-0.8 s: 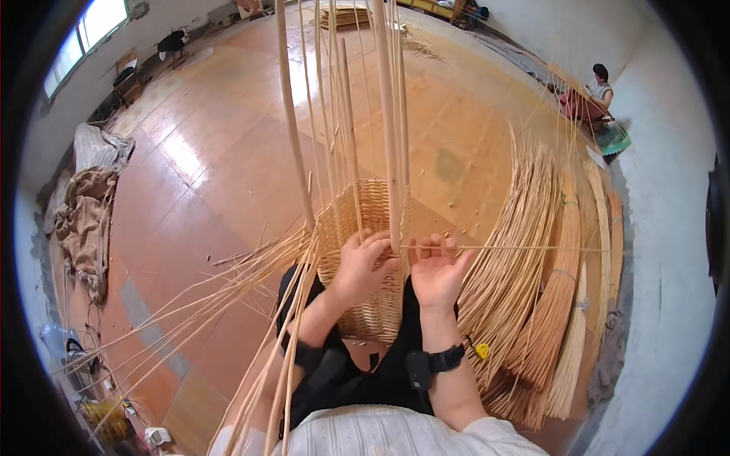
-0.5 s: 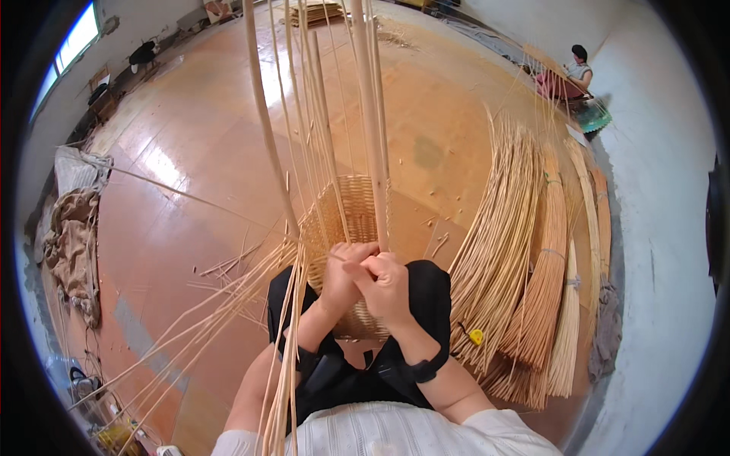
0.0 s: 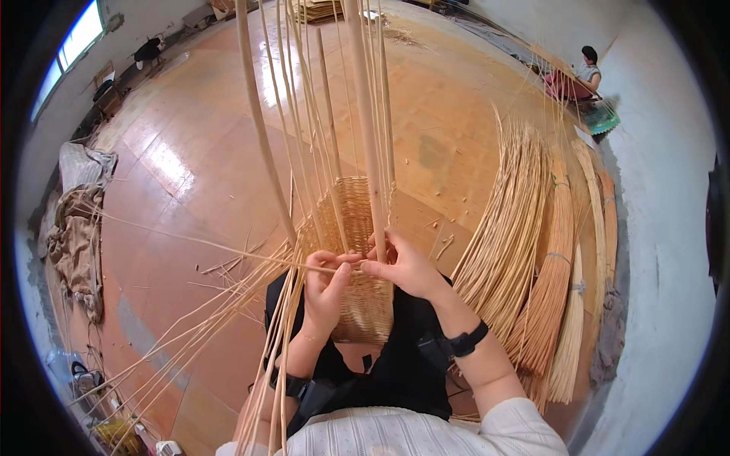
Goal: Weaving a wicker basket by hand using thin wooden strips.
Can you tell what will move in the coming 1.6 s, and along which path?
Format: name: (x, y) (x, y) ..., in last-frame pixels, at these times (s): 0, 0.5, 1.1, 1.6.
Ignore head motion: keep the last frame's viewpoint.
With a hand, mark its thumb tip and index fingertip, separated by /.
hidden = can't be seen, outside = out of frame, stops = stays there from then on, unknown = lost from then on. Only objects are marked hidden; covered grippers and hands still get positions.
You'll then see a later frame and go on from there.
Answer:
partly woven wicker basket with upright stakes: (350, 258) (364, 257) (389, 264) (376, 265)
left hand: (342, 265)/(336, 257) (342, 240)/(340, 238) (377, 227)/(371, 225) (379, 244)/(369, 246)
right hand: (373, 254)/(381, 240) (351, 260)/(363, 245) (371, 260)/(379, 242) (380, 239)/(387, 238)

